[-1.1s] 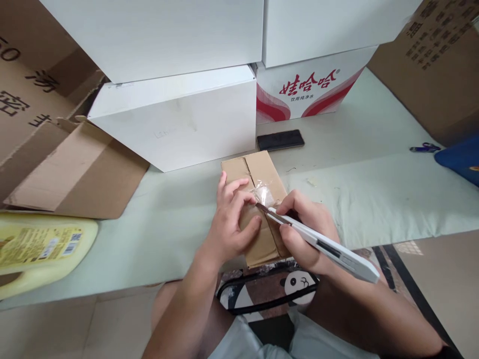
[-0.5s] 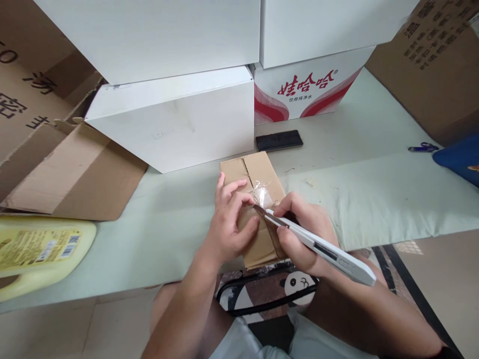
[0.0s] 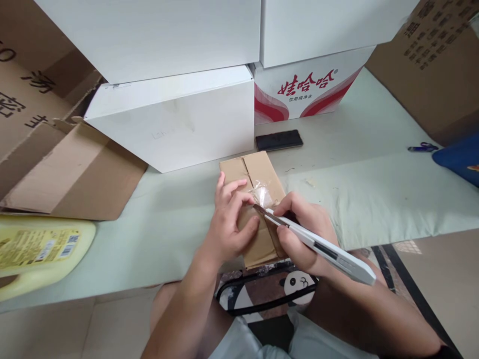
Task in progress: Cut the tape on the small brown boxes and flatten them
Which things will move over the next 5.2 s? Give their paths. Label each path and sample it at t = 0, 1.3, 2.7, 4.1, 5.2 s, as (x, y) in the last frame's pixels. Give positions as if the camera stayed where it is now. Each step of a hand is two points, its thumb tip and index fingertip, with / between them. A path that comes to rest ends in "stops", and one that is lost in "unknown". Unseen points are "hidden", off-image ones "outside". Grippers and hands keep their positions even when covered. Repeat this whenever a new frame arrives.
white utility knife: (317, 245) (318, 247) (297, 238) (298, 244) (310, 256)
left hand: (257, 214)/(254, 206) (257, 211)/(253, 204) (250, 211)/(251, 186) (251, 213)/(253, 187) (252, 210)/(258, 187)
right hand: (282, 227)/(281, 223) (283, 228)/(281, 222) (269, 213)/(271, 198) (274, 218)/(272, 214) (279, 230)/(274, 224)

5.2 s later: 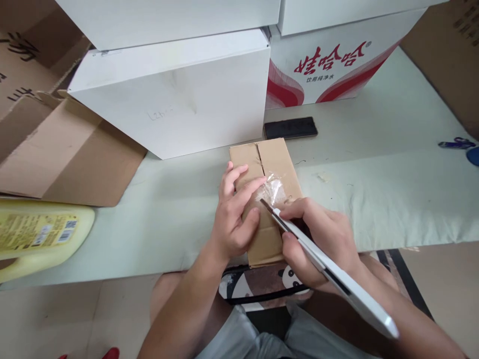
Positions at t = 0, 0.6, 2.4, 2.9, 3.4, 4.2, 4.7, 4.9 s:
white utility knife: (329, 267) (339, 252) (309, 245) (299, 243) (304, 247) (307, 264) (382, 241) (400, 223)
right hand: (292, 232)/(286, 225) (299, 215)/(302, 208) (284, 215)/(281, 209) (280, 212)/(276, 206) (280, 216)/(279, 215) (283, 226)/(282, 228) (311, 209)/(314, 204) (326, 201)/(332, 180)

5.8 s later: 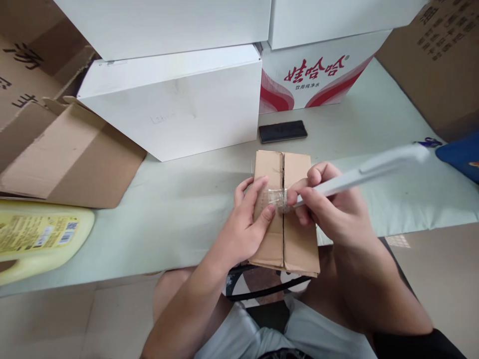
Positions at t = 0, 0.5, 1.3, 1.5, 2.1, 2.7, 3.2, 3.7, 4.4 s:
white utility knife: (358, 177) (338, 162) (326, 166) (331, 163) (324, 167) (332, 182) (327, 191) (323, 188) (321, 188)
right hand: (296, 187)/(314, 188) (296, 186)/(299, 188) (287, 192)/(291, 196) (289, 190)/(293, 196) (285, 192)/(290, 200) (282, 203)/(293, 211) (279, 206)/(289, 214) stops

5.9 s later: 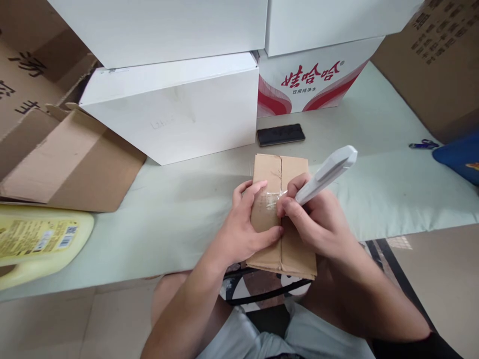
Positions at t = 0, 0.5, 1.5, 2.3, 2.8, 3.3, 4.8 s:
white utility knife: (322, 177) (318, 177) (365, 169) (352, 170) (343, 170) (348, 170) (359, 175)
left hand: (281, 229)/(268, 186) (282, 232)/(267, 185) (284, 231)/(267, 184) (283, 230)/(267, 184) (281, 226)/(266, 185) (280, 226)/(267, 185) (274, 216)/(266, 184)
right hand: (281, 200)/(286, 211) (280, 196)/(285, 205) (315, 175)/(328, 180) (302, 185)/(313, 186) (298, 187)/(306, 188) (299, 190)/(310, 188) (299, 192)/(314, 194)

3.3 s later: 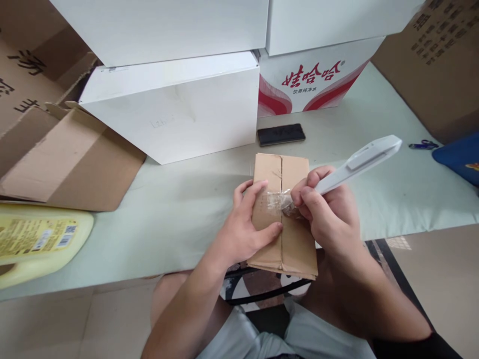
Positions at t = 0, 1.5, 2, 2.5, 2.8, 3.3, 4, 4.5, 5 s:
white utility knife: (350, 170) (361, 174) (363, 167) (362, 167) (364, 167) stops
left hand: (281, 225)/(268, 185) (274, 215)/(266, 183) (283, 224)/(267, 184) (287, 230)/(266, 183) (285, 232)/(266, 183) (283, 234)/(263, 185) (284, 231)/(262, 186) stops
right hand: (300, 190)/(311, 187) (300, 192)/(315, 193) (308, 185)/(325, 187) (312, 185)/(327, 187) (312, 186)/(325, 188) stops

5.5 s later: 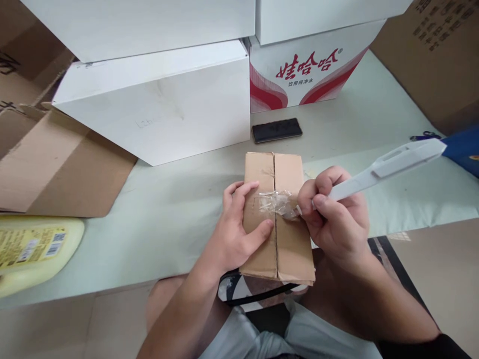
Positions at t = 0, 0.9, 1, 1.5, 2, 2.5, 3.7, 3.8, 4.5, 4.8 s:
small brown cardboard box: (276, 215) (275, 217) (274, 217) (247, 216) (232, 213) (246, 220) (265, 232) stops
white utility knife: (370, 176) (367, 174) (370, 174) (335, 164) (287, 168) (344, 159) (342, 215) (342, 215) (351, 193) (348, 205)
left hand: (270, 221)/(258, 185) (277, 235)/(255, 185) (276, 235)/(254, 184) (232, 225)/(225, 178) (211, 212)/(204, 179) (235, 225)/(226, 179) (249, 232)/(247, 201) (248, 232)/(246, 201) (247, 233)/(246, 200) (249, 235)/(250, 202)
right hand: (308, 193)/(324, 198) (322, 180)/(338, 185) (330, 179)/(341, 185) (324, 172)/(320, 167) (281, 178)/(278, 173) (319, 160)/(333, 161) (274, 225)/(276, 225) (275, 227)/(275, 224) (284, 213)/(285, 210) (279, 222)/(278, 219)

